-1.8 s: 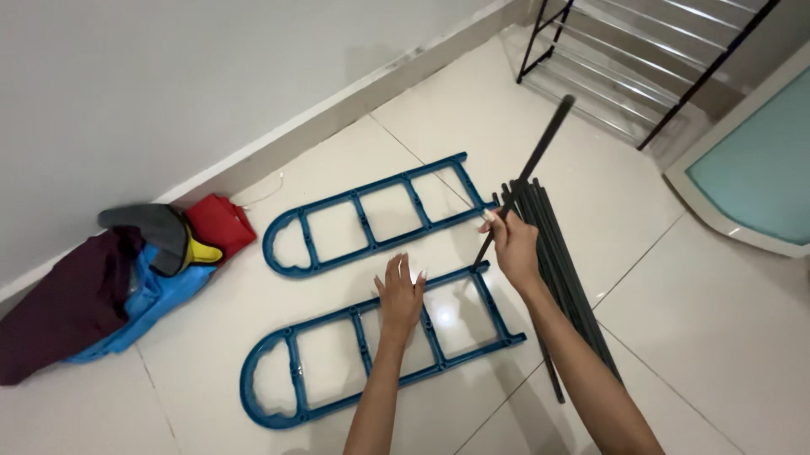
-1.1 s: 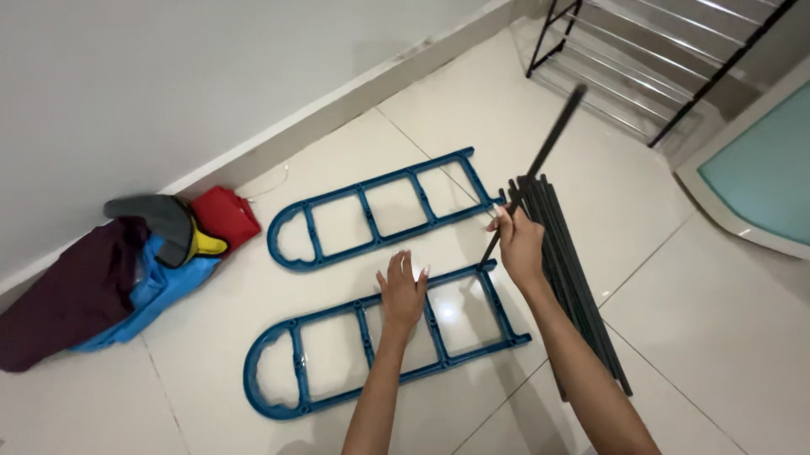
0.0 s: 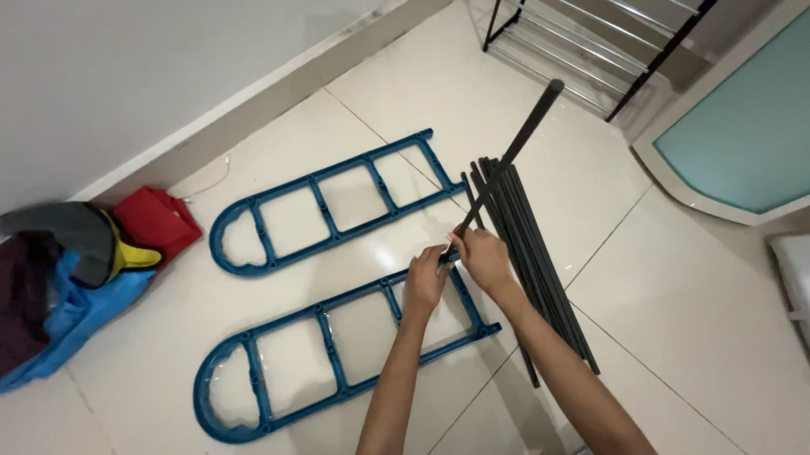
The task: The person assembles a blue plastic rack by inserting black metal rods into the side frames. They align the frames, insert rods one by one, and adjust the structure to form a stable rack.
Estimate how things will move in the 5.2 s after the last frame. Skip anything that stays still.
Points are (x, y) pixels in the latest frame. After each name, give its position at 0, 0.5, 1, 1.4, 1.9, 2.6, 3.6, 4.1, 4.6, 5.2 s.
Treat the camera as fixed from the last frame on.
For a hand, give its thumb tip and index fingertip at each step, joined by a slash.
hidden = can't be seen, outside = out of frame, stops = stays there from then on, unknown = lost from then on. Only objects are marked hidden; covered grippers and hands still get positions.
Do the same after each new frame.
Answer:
black metal rod: (495, 178) (505, 168) (482, 161) (447, 157) (448, 170) stops
black metal rod: (499, 281) (499, 281) (499, 281) (499, 281) (499, 281) (502, 277) (521, 200) (500, 192) (515, 188) (523, 197)
left hand: (449, 264)/(445, 246) (448, 258)/(447, 249) (441, 264)/(437, 249) (433, 273)/(417, 249) (485, 273)/(480, 255) (486, 263)/(483, 253) (512, 237)/(516, 230) (491, 245)/(489, 226) (432, 266)/(432, 259) (437, 322)/(397, 276)
right hand: (450, 233)/(457, 232) (450, 235)/(454, 237) (441, 231)/(446, 229) (439, 248)/(437, 227) (510, 277)/(510, 262) (497, 283)/(505, 274) (499, 263)/(503, 246) (468, 281)/(471, 265) (468, 272)/(471, 264) (465, 264)/(469, 251)

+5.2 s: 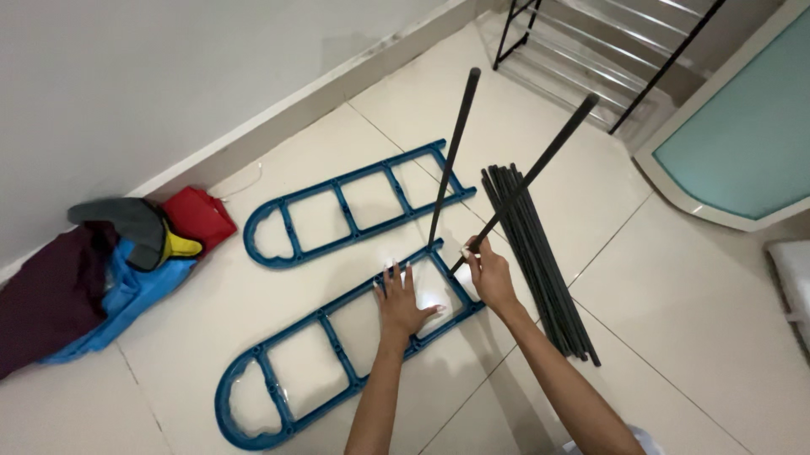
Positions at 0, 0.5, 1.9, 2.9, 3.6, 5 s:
black metal rod: (519, 190) (510, 192) (490, 202) (493, 202) (488, 201) (486, 209)
left hand: (442, 309)/(405, 266) (455, 321)/(418, 263) (456, 322)/(421, 266) (454, 277)/(454, 264) (453, 275)/(453, 266) (545, 271)/(542, 244)
right hand: (467, 251)/(471, 240) (462, 255)/(466, 245) (454, 261)/(457, 257) (454, 263)/(456, 261) (457, 264)/(454, 258) (577, 271)/(578, 258)

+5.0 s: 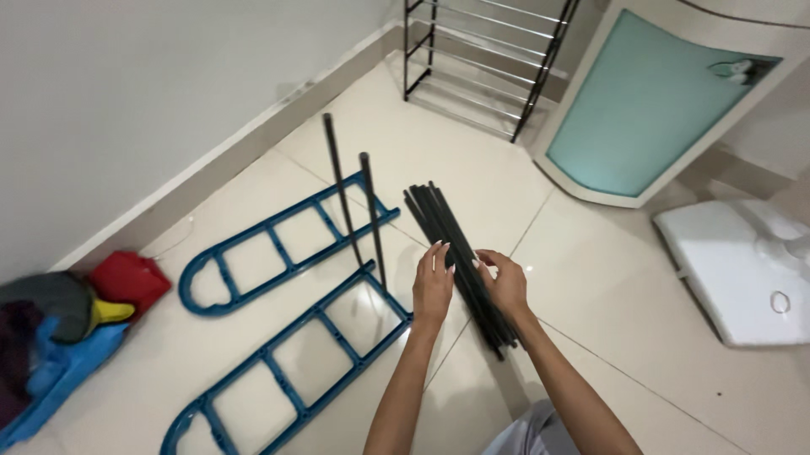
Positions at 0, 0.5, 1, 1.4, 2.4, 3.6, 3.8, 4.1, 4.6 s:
black metal rod: hidden hidden (476, 269) (475, 266) (460, 205) (484, 222) (471, 211) (459, 212) (432, 219)
left hand: (453, 269)/(445, 245) (472, 275)/(466, 252) (468, 275)/(470, 258) (473, 274)/(475, 257) (443, 248)/(437, 237) (381, 328)/(389, 313) stops
right hand: (480, 264)/(479, 252) (491, 276)/(491, 263) (479, 283)/(485, 268) (479, 278)/(481, 271) (429, 281)/(428, 269) (420, 279)/(423, 275) (412, 279)/(415, 273) (406, 280)/(409, 274) (398, 286)/(403, 280)

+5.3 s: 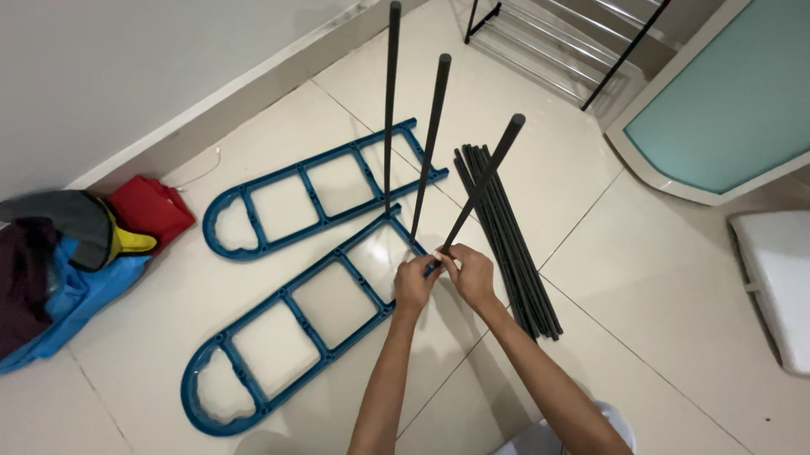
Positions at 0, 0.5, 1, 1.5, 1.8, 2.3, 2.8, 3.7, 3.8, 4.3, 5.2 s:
blue plastic side frame: (311, 318) (313, 315) (311, 311) (309, 316) (313, 315) (314, 319) (311, 311) (311, 321) (306, 325) (312, 323) (236, 276)
black metal rod: (390, 116) (390, 116) (390, 116) (390, 116) (390, 116) (390, 116) (390, 116) (390, 116) (390, 116) (390, 116) (450, 187)
black metal rod: (428, 154) (428, 154) (428, 154) (428, 154) (428, 154) (428, 154) (428, 154) (428, 154) (428, 154) (428, 154) (471, 235)
black metal rod: (473, 200) (476, 197) (483, 199) (482, 198) (478, 197) (480, 201) (497, 209) (497, 214) (491, 212) (491, 205) (505, 251)
left hand: (441, 267)/(436, 257) (440, 264)/(438, 253) (439, 262)/(442, 248) (438, 263)/(438, 254) (441, 258)/(439, 247) (444, 254)/(445, 245) (448, 254)/(445, 247) (448, 258)/(443, 253) (441, 269)/(436, 260) (395, 301)/(400, 294) (369, 323)/(351, 317)
right hand: (438, 253)/(441, 252) (439, 252)/(441, 248) (442, 252)/(442, 246) (439, 254)/(439, 247) (441, 250)/(443, 241) (446, 242)/(447, 236) (450, 243)/(450, 237) (450, 247)/(450, 240) (447, 251)/(447, 244) (448, 252)/(449, 246) (449, 272)/(444, 280)

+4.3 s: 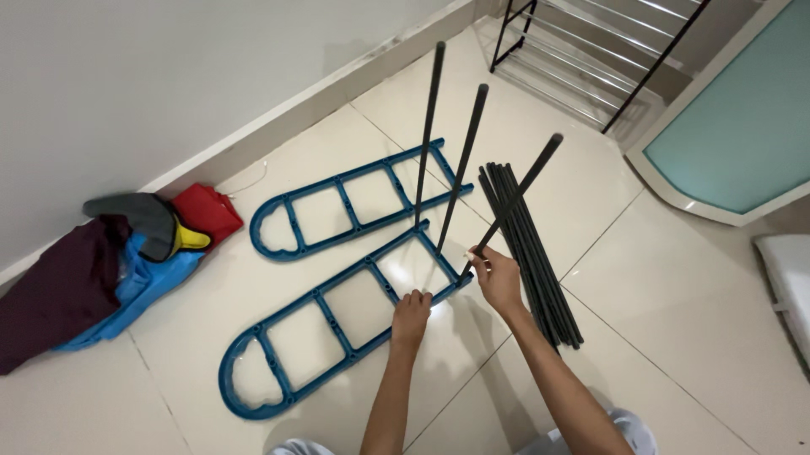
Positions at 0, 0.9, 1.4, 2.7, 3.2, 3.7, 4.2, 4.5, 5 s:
blue plastic side frame: (342, 321) (272, 280) (314, 225) (240, 264) (223, 270) (207, 292) (204, 298) stops
blue plastic side frame: (357, 201) (357, 201) (357, 201) (357, 201) (357, 201) (357, 201) (357, 201) (350, 207) (364, 217)
black metal rod: (428, 142) (473, 189) (437, 259) (409, 264) (395, 263) (380, 272) stops
black metal rod: (459, 174) (491, 224) (449, 291) (414, 297) (402, 296) (386, 304) stops
black metal rod: (509, 209) (524, 251) (458, 319) (421, 338) (410, 337) (396, 347) stops
left hand: (419, 307)/(424, 300) (393, 325)/(378, 319) (340, 304)/(336, 308) (342, 312)/(351, 298) (333, 322)/(335, 306) (367, 312)/(367, 296) (375, 263)/(377, 254) (358, 240)/(357, 224) (351, 259)/(358, 232)
right hand: (470, 254)/(471, 250) (470, 277)/(466, 286) (458, 305)/(461, 318) (465, 295)/(457, 288) (450, 292)/(441, 286) (437, 299)/(424, 291) (415, 258)/(410, 248) (413, 231)/(407, 211) (417, 240)/(412, 224)

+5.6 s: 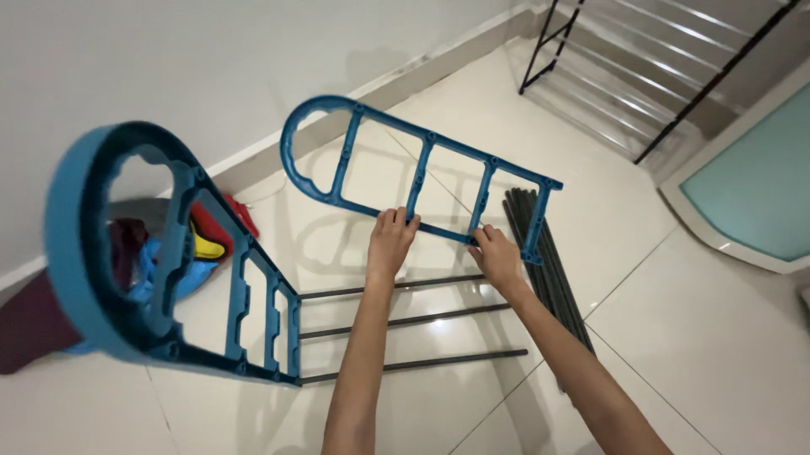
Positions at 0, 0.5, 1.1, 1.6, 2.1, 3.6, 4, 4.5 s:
blue plastic side frame: (424, 181) (446, 180) (499, 166) (539, 174) (585, 191) (611, 213) (604, 213) (667, 235)
left hand: (406, 230)/(414, 216) (413, 236)/(418, 231) (430, 224)/(434, 210) (447, 237)/(462, 202) (453, 267)/(457, 247) (546, 230)/(589, 207) (549, 240)/(586, 204) (451, 290)/(457, 277)
right hand: (470, 249)/(474, 236) (524, 209)/(566, 177) (549, 208)/(553, 197) (567, 233)/(576, 222) (578, 254)/(596, 258) (592, 303)/(617, 306) (524, 268)/(532, 241) (574, 288)/(565, 246)

